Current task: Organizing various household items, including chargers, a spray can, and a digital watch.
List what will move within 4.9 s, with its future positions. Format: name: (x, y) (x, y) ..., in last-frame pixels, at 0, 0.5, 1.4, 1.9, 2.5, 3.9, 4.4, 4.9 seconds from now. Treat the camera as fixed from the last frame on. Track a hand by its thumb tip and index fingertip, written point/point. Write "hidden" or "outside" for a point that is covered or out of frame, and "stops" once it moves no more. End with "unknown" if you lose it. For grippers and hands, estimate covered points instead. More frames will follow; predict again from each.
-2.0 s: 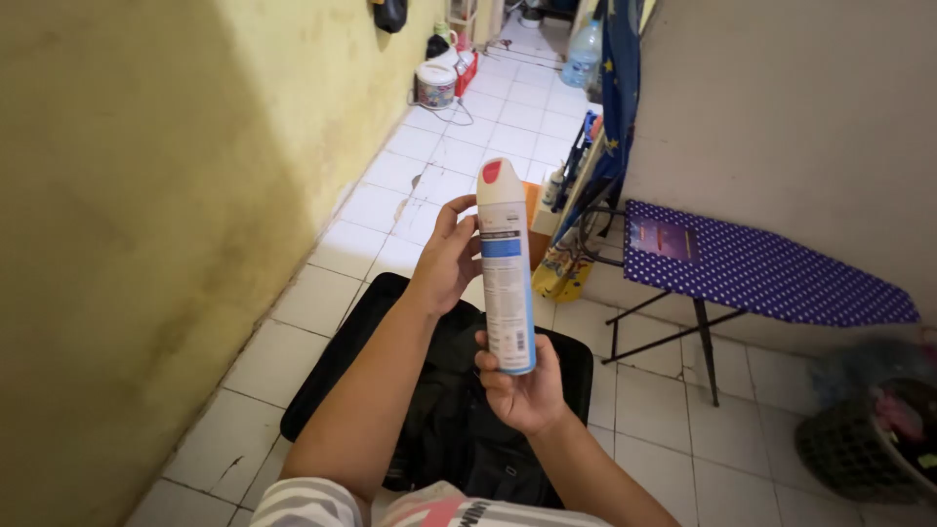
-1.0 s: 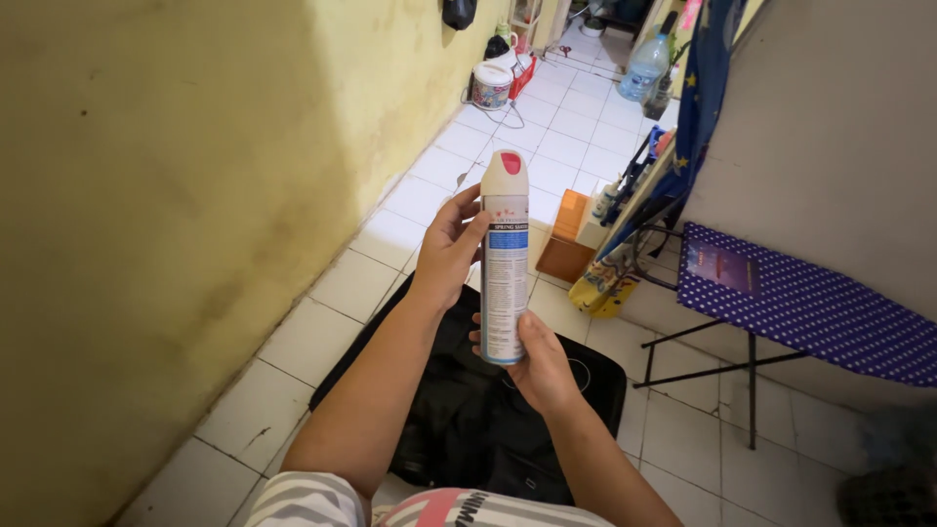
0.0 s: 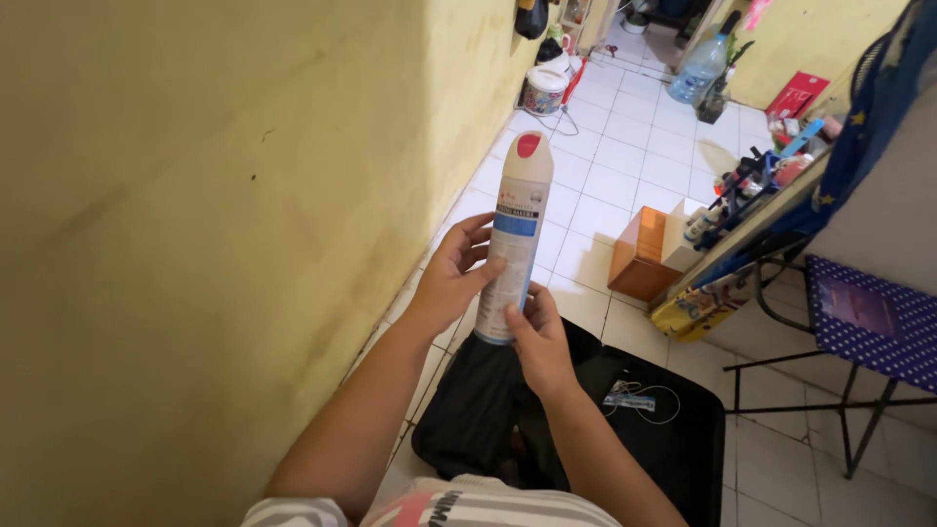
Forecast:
white and blue spray can with pink button: (514, 239) (490, 196) (506, 79) (557, 46) (608, 11) (775, 35) (797, 63) (806, 94)
left hand: (500, 263)/(493, 218) (486, 209)/(481, 180) (497, 80)/(508, 68) (554, 48)/(562, 47) (603, 6)/(616, 6) (767, 29)/(784, 43) (787, 59)/(802, 77) (797, 91)/(803, 108)
right hand: (512, 305)/(512, 282) (490, 249)/(497, 232) (489, 116)/(503, 108) (545, 70)/(560, 62) (604, 24)/(617, 21) (777, 32)/(797, 38) (809, 57)/(825, 66) (810, 84)/(819, 94)

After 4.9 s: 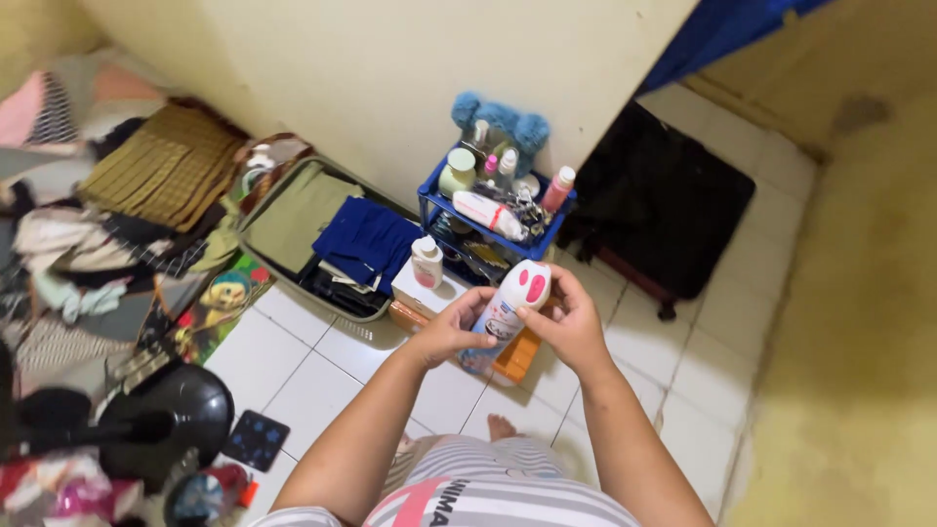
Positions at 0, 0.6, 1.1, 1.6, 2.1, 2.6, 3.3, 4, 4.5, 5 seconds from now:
white and blue spray can with pink button: (505, 315) (454, 293) (454, 282) (463, 269) (467, 271) (467, 269) (467, 267) (458, 269) stops
left hand: (496, 344)/(506, 297) (459, 323)/(468, 284) (457, 304)/(461, 268) (463, 285)/(466, 258) (460, 282)/(461, 260) (458, 283)/(458, 257) (459, 288)/(454, 257) (439, 292)/(437, 270) (436, 271)/(425, 235) (419, 226)/(408, 156)
right hand: (521, 311)/(532, 269) (464, 300)/(482, 262) (455, 320)/(477, 292) (451, 291)/(469, 274) (457, 290)/(470, 273) (457, 287)/(471, 272) (460, 285)/(473, 271) (464, 292)/(491, 279) (486, 282)/(520, 262) (523, 275)/(585, 240)

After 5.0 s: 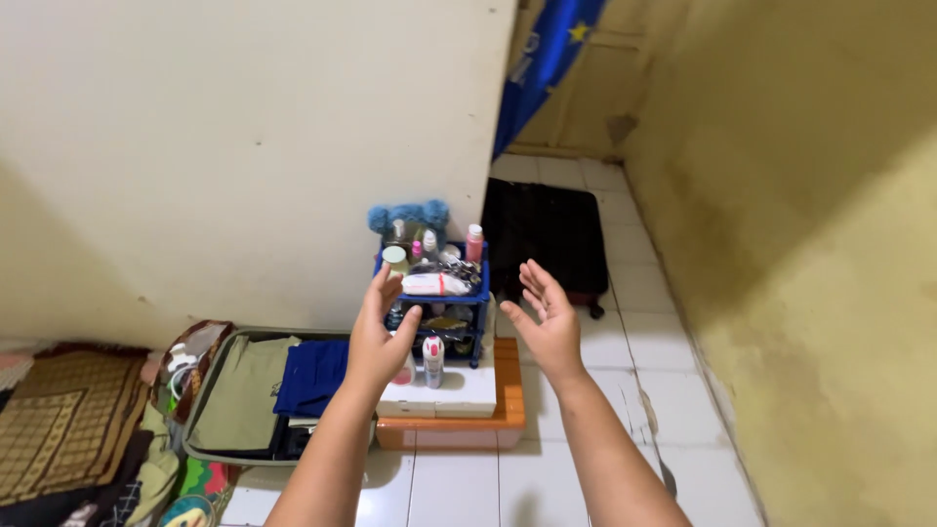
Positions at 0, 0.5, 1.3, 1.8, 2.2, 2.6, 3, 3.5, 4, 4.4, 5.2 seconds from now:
left hand: (417, 309)/(386, 265) (564, 313)/(555, 261) (718, 219)/(706, 188) (712, 141)/(703, 121) (717, 114)/(703, 100) (687, 96)/(672, 83) (654, 65)/(641, 53) (630, 50)/(617, 44) (630, 41)/(619, 37) (609, 30)/(600, 24) (571, 27)/(566, 26)
right hand: (505, 305)/(530, 262) (661, 346)/(693, 314) (800, 246)/(818, 223) (781, 165)/(793, 150) (767, 121)/(769, 107) (730, 92)/(727, 80) (685, 66)/(680, 57) (639, 43)/(628, 36) (617, 37)/(606, 32) (590, 23)/(579, 18) (540, 12)/(532, 9)

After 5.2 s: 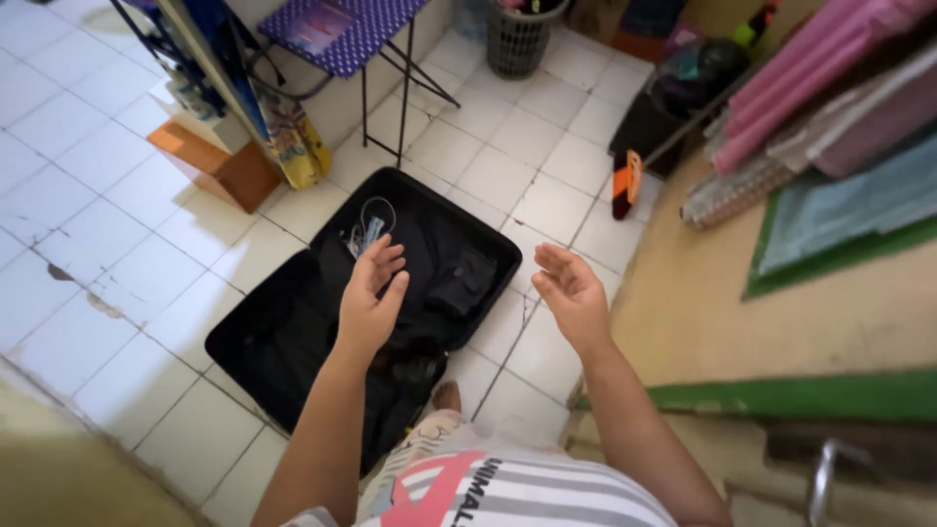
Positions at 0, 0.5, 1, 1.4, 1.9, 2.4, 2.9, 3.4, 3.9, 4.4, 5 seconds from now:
left hand: (404, 277)/(386, 239) (410, 207)/(388, 177) (436, 190)/(401, 181) (435, 190)/(400, 181) (435, 182)/(400, 173) (461, 135)/(431, 138) (479, 127)/(448, 130) (447, 99)/(427, 112) (443, 102)/(427, 119) (399, 164)/(382, 176) (373, 235)/(361, 244)
right hand: (538, 279)/(545, 251) (533, 177)/(535, 154) (506, 105)/(493, 88) (493, 112)/(478, 96) (489, 105)/(474, 88) (476, 64)/(457, 55) (469, 62)/(449, 52) (406, 41)/(386, 36) (387, 50)/(367, 49) (370, 127)/(354, 128) (362, 205)/(349, 205)

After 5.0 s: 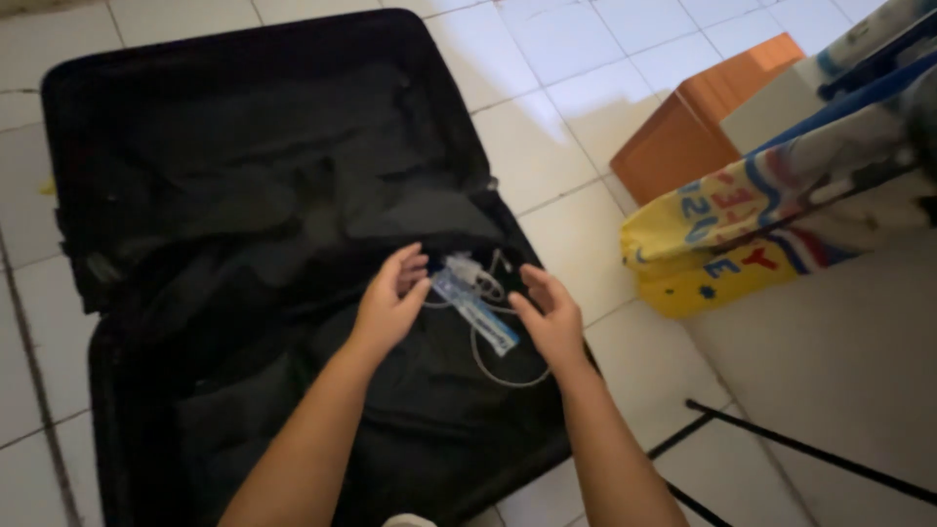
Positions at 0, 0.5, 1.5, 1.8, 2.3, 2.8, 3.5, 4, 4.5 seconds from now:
large white charger with cable: (464, 271) (464, 271) (463, 292) (461, 308) (458, 313) (462, 307) (487, 252) (394, 283) (377, 294)
small white charger with cable: (489, 284) (489, 284) (489, 284) (489, 284) (489, 284) (489, 284) (489, 284) (489, 284) (475, 266)
left hand: (426, 282)/(417, 248) (429, 287)/(423, 256) (433, 301)/(429, 276) (445, 307)/(440, 281) (446, 338)/(450, 308) (440, 317)/(438, 289) (489, 282)/(487, 234) (404, 304)/(401, 272) (389, 313)/(386, 282)
right hand: (512, 298)/(525, 270) (477, 290)/(492, 261) (482, 333)/(479, 319) (480, 351)/(477, 346) (449, 383)/(460, 355) (452, 323)/(468, 309) (476, 276)/(503, 237) (516, 226)/(514, 222) (475, 258)/(482, 254)

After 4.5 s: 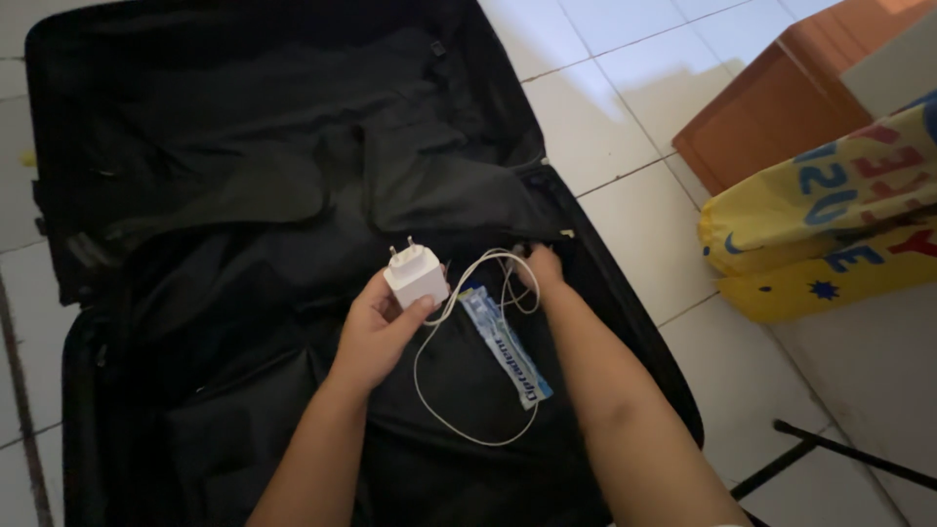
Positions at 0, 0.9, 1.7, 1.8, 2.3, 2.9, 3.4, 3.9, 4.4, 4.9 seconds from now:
large white charger with cable: (416, 278) (417, 275) (408, 283) (411, 282) (466, 225) hidden hidden hidden hidden hidden
small white charger with cable: (517, 256) (502, 268) (507, 261) (516, 263) (691, 215) hidden hidden hidden hidden hidden
left hand: (430, 301)/(427, 264) (429, 299)/(425, 266) (419, 305)/(416, 271) (422, 304)/(420, 271) (478, 263)/(475, 210) unknown
right hand: (514, 248)/(521, 243) (501, 266)/(502, 259) (491, 272)/(520, 273) (499, 276)/(513, 282) (618, 239)/(650, 197) unknown

